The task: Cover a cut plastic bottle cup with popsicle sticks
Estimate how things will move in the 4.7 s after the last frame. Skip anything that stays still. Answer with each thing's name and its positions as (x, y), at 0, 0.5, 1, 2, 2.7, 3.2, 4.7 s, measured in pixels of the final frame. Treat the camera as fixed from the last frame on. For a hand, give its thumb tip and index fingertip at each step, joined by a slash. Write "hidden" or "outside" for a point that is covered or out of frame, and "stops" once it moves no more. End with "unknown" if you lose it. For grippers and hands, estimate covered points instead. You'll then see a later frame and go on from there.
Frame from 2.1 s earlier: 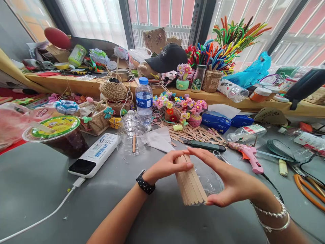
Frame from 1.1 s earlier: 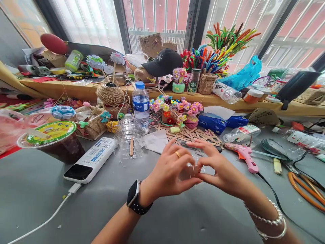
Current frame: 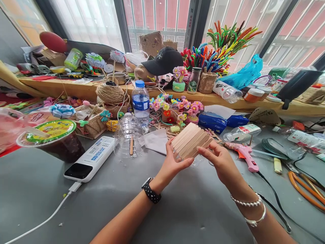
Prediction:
left hand: (194, 158)/(177, 138) (194, 158)/(177, 138) (193, 159)/(177, 138) (194, 160)/(179, 139) (191, 156)/(180, 139) (188, 152)/(180, 139) (191, 155)/(182, 140)
right hand: (199, 148)/(196, 145) (204, 144)/(203, 150) (206, 142)/(202, 146) (207, 143)/(207, 150) (210, 142)/(210, 149) (211, 142)/(207, 146) (209, 142)/(208, 146)

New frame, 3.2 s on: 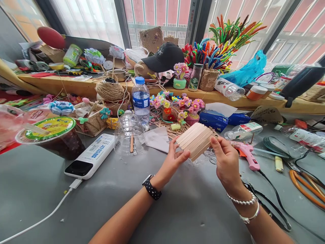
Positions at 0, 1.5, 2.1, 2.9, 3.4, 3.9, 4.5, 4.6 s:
left hand: (189, 150)/(180, 137) (192, 153)/(183, 138) (193, 155)/(183, 138) stops

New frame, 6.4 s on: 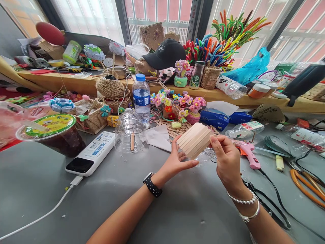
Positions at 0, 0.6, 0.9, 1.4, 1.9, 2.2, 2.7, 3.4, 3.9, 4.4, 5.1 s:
clear plastic bottle cup partly covered with popsicle sticks: (196, 143) (195, 143) (195, 143) (196, 144) (191, 144) (190, 143) (189, 141) (185, 138) stops
left hand: (198, 162)/(182, 136) (197, 161)/(182, 136) (197, 161)/(183, 136) (197, 162)/(183, 136) (194, 154)/(180, 136) (194, 154)/(180, 135) (192, 151)/(177, 135) (188, 147)/(173, 133) stops
right hand: (212, 139)/(210, 143) (211, 140)/(210, 143) (209, 139)/(208, 143) (207, 140)/(206, 147) (201, 145)/(203, 151) (201, 145)/(203, 152) (213, 146)/(209, 134) (218, 150)/(216, 137) (216, 151)/(222, 161) (214, 154)/(219, 169) (196, 176)/(181, 162)

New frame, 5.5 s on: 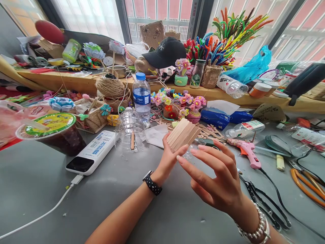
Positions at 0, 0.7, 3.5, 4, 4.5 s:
right hand: (195, 171)/(180, 163) (196, 166)/(186, 161) (192, 177)/(180, 158) (192, 176)/(179, 159) (199, 180)/(194, 139)

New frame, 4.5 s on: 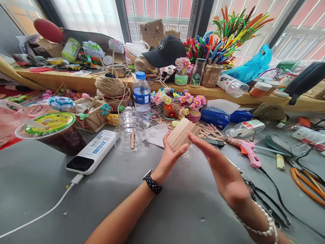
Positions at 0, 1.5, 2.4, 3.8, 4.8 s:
clear plastic bottle cup partly covered with popsicle sticks: hidden (182, 136) (184, 137) (191, 140) (172, 131)
right hand: (199, 180)/(195, 138) (218, 154)/(208, 123) (223, 149)/(218, 135) (202, 142)/(204, 149) (211, 136)/(208, 137)

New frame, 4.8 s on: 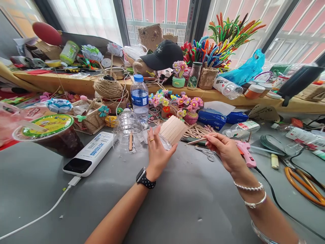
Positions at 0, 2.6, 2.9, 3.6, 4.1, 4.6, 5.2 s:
clear plastic bottle cup partly covered with popsicle sticks: (170, 133) (174, 139) (173, 138) (175, 139) (174, 137) stops
pink hot glue gun: (245, 150) hidden (252, 125) (247, 123) (240, 127) (221, 148) (217, 150)
wooden popsicle stick: (198, 141) (191, 145) (195, 148) (184, 147) (183, 150) (188, 160) (190, 167)
left hand: (176, 144)/(160, 126) (183, 149)/(186, 146) (186, 154)/(190, 150) (180, 148)/(180, 147) (181, 150)/(183, 149) (183, 163)/(187, 157) (179, 162)/(185, 158)

